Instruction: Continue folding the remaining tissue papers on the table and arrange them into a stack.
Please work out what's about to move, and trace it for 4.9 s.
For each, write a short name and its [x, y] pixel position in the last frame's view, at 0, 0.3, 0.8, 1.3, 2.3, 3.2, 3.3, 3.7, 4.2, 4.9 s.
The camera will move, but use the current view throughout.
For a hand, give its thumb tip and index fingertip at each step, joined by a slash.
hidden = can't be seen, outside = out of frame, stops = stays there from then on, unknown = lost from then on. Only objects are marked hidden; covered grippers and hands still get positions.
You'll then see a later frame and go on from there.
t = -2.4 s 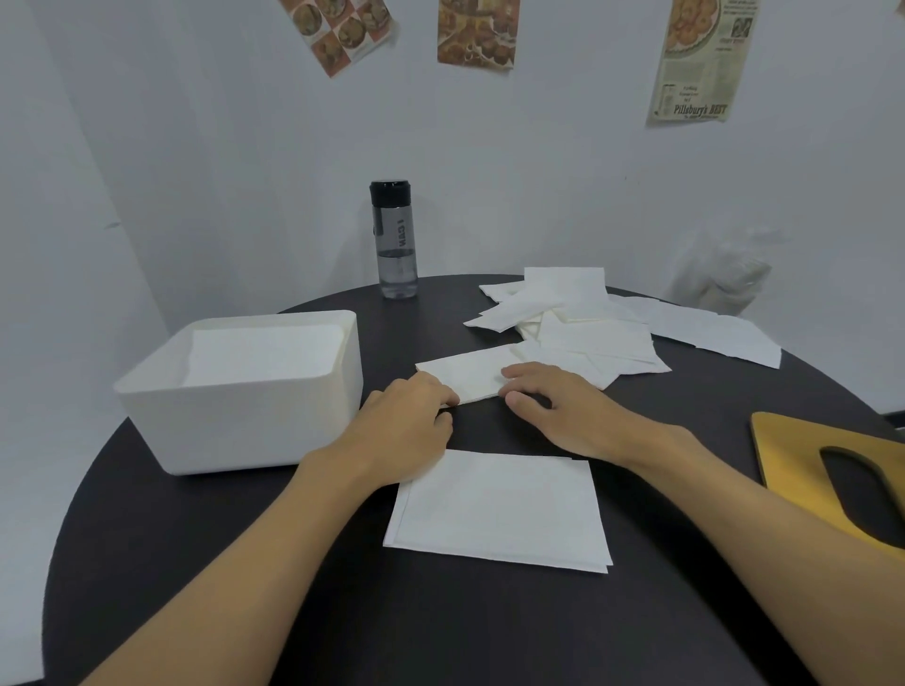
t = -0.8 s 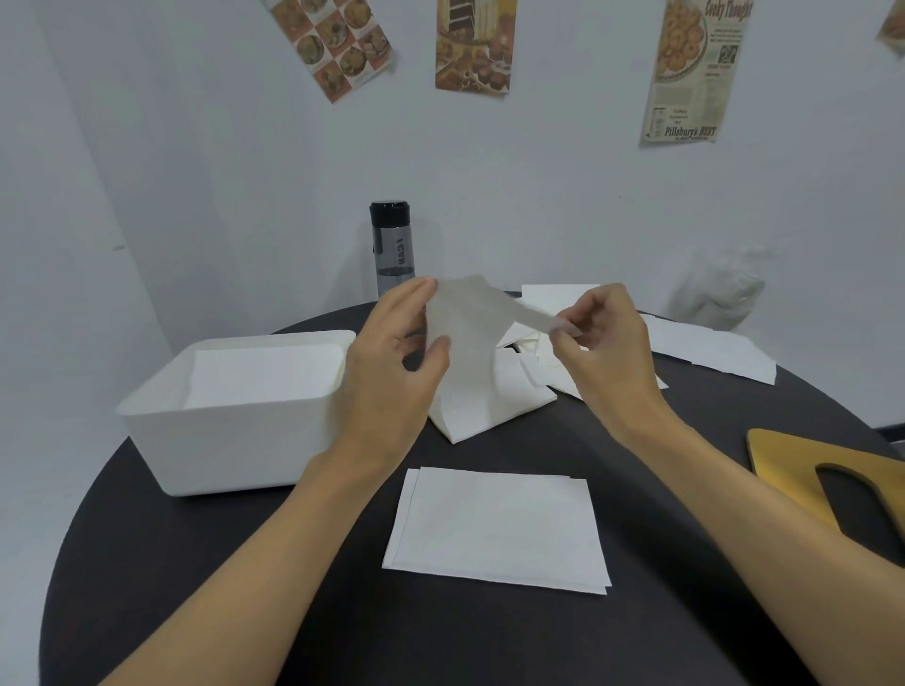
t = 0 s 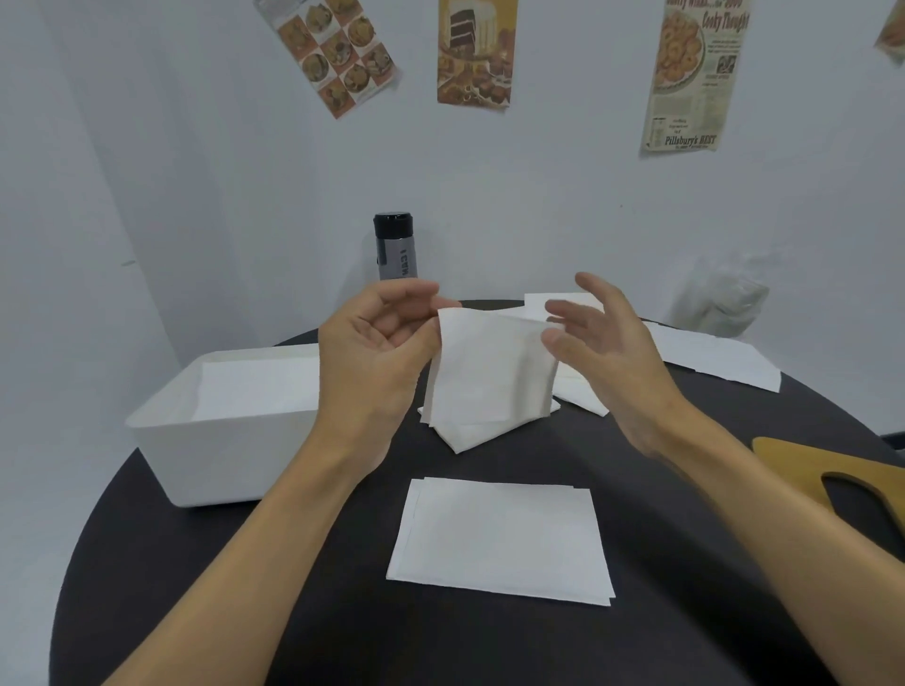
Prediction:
white tissue sheet: [491, 368] [504, 388] [503, 534] [505, 542] stops
white tissue sheet: [474, 436] [474, 436] [474, 436] [489, 409] [488, 406] [489, 416] [489, 415] [481, 415] [480, 416] [500, 362]
left hand: [447, 324]/[436, 294] [436, 310]/[440, 292] [461, 474]/[485, 433] [471, 430]/[461, 410] [478, 433]/[462, 431] [453, 409]/[455, 416] [447, 408]/[456, 415] [459, 425]/[459, 404] [460, 422]/[461, 404] [452, 351]/[454, 319]
right hand: [545, 329]/[567, 278] [547, 352]/[541, 352] [542, 490]/[540, 463] [521, 433]/[514, 424] [507, 420]/[514, 435] [523, 396]/[516, 408] [526, 401]/[516, 408] [484, 447]/[489, 429] [491, 434]/[488, 444] [548, 349]/[540, 334]

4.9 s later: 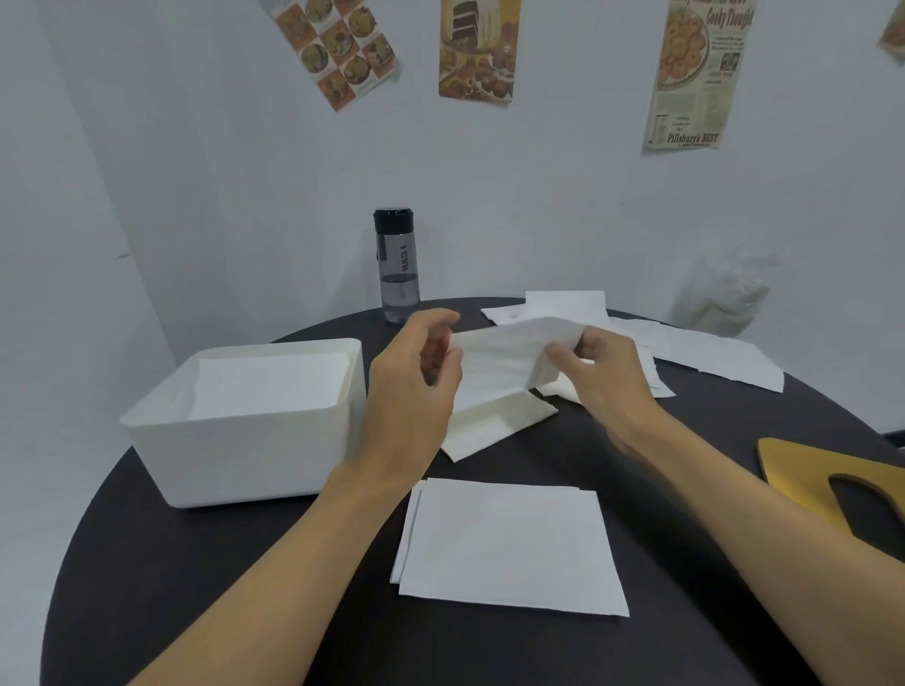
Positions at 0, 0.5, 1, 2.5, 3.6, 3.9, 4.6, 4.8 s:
white tissue sheet: [505, 361] [515, 350] [509, 370] [507, 546] stops
white tissue sheet: [495, 423] [495, 423] [495, 423] [496, 414] [494, 415] [495, 413] [508, 391] [506, 374]
left hand: [456, 349]/[460, 316] [447, 325]/[414, 297] [456, 345]/[445, 305] [487, 442]/[461, 410] [469, 439]/[459, 439] [457, 423]/[433, 446] [450, 353]/[469, 362] [438, 319]/[456, 315]
right hand: [552, 348]/[545, 332] [573, 294]/[584, 270] [565, 331]/[563, 334] [534, 419]/[550, 418] [528, 433]/[526, 430] [533, 424]/[538, 436] [558, 341]/[556, 335] [556, 332]/[556, 314]

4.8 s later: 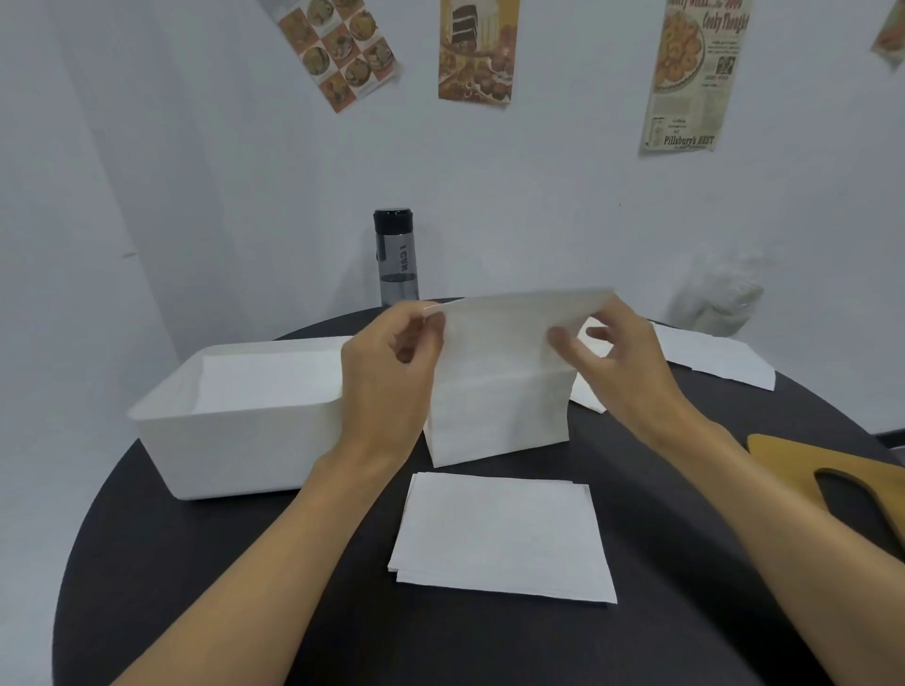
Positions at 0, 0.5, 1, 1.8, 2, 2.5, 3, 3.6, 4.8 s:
white tissue sheet: [502, 371] [521, 349] [510, 380] [506, 532] stops
white tissue sheet: hidden [487, 443] [487, 443] [501, 428] [501, 428] [499, 422] [503, 428] [495, 428] [517, 362]
left hand: [436, 317]/[454, 313] [442, 326]/[451, 310] [422, 331]/[463, 333] [465, 442]/[470, 417] [461, 447]/[461, 423] [467, 450]/[456, 440] [454, 440]/[457, 452] [470, 438]/[463, 416] [476, 358]/[435, 315]
right hand: [551, 330]/[551, 313] [589, 310]/[572, 291] [588, 344]/[585, 351] [545, 424]/[556, 416] [547, 420]/[552, 411] [545, 437]/[539, 415] [524, 440]/[523, 394] [529, 428]/[516, 377] [584, 324]/[581, 319]

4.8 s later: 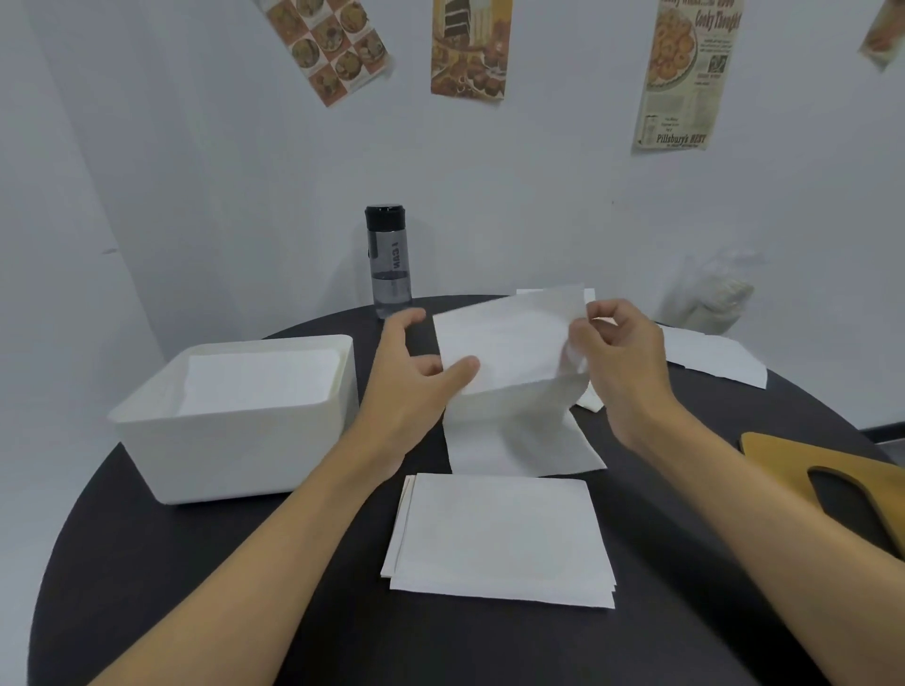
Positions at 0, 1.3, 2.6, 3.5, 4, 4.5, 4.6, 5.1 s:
white tissue sheet: [512, 361] [500, 532] [498, 535] hidden hidden hidden hidden hidden
white tissue sheet: [523, 448] [523, 448] [516, 420] [505, 538] stops
white tissue sheet: [508, 334] [508, 334] [508, 334] [508, 334] [508, 334] [479, 324] [477, 317] [516, 361]
left hand: [470, 357]/[428, 313] [442, 494]/[462, 457] [463, 372]/[451, 338] [479, 520]/[498, 480] [493, 417]/[495, 410] [499, 435]/[493, 405] [498, 436]/[491, 407] [516, 414]/[478, 338]
right hand: [579, 323]/[576, 317] [553, 493]/[530, 463] [544, 396]/[558, 395] [554, 526]/[545, 480] [505, 374]/[499, 367] [499, 331]/[480, 326] [506, 319]/[489, 310] [571, 340]/[556, 323]

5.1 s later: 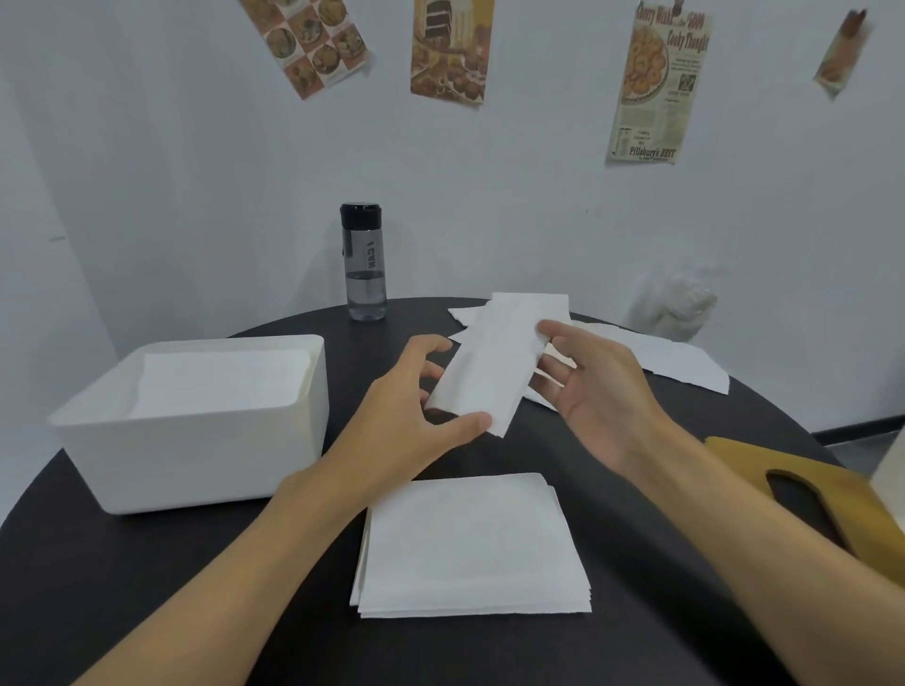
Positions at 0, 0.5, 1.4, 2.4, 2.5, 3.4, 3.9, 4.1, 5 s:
white tissue sheet: [492, 365] [521, 408] [491, 545] [502, 474] [502, 474] [502, 474] hidden hidden hidden
white tissue sheet: [571, 362] [571, 362] [571, 362] [538, 321] [538, 317] [500, 428] [494, 474] [526, 469] [526, 469]
stack of folded white tissues: [468, 549] [468, 549] [465, 556] [509, 467] stops
left hand: [491, 418]/[455, 341] [452, 377]/[461, 361] [493, 536]/[517, 483] [485, 409]/[484, 413] [471, 393]/[469, 376] [450, 373]/[464, 366] [474, 446]/[476, 433] [504, 457]/[499, 437] [516, 443]/[514, 421]
right hand: [546, 344]/[533, 328] [559, 346]/[574, 336] [515, 448]/[517, 449] [566, 308]/[546, 297] [570, 298]/[552, 283] [538, 359]/[531, 359] [521, 458]/[518, 431] [570, 370]/[567, 376] [633, 369]/[641, 382]

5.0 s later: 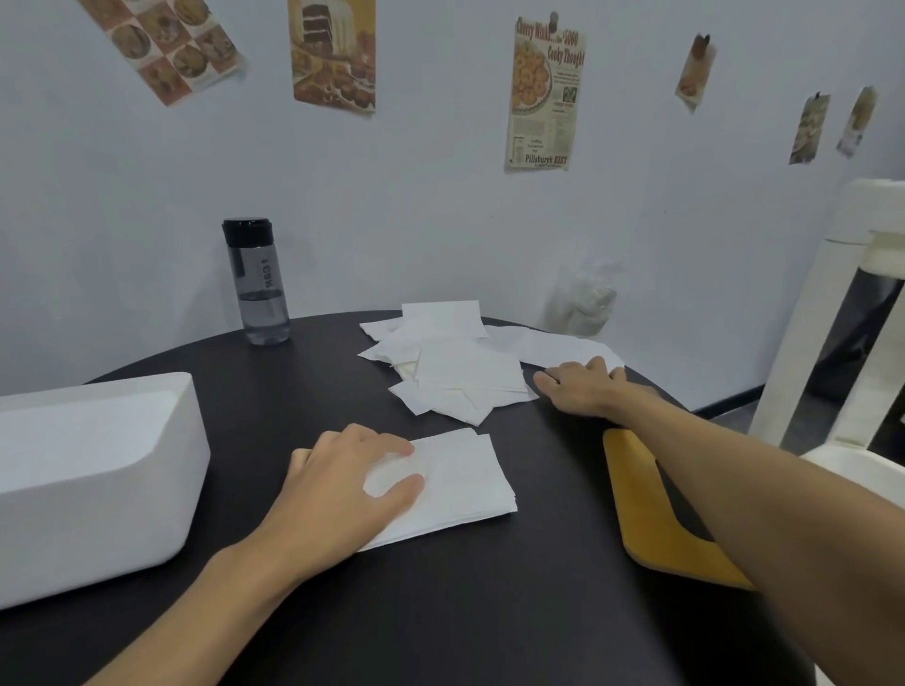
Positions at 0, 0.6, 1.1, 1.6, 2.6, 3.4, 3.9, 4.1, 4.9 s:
white tissue sheet: [577, 352] [595, 352] [433, 343] [414, 424] [424, 481] [425, 461] stops
white tissue sheet: [441, 318] [441, 318] [441, 318] [441, 318] [441, 318] [441, 318] [441, 318] [439, 316] [462, 267]
left hand: [417, 465]/[417, 441] [417, 464]/[416, 442] [378, 399]/[361, 350] [336, 392]/[324, 368] [369, 445]/[367, 434] [383, 454]/[392, 427] [382, 435]/[391, 411] [382, 435]/[393, 411] [364, 419]/[384, 415]
right hand: [538, 370]/[550, 380] [557, 355]/[566, 386] [486, 320]/[487, 308] [452, 376]/[456, 340] [464, 439]/[465, 425] [468, 336]/[462, 331] [486, 325]/[475, 319] [482, 326]/[478, 332] [489, 255]/[475, 259]

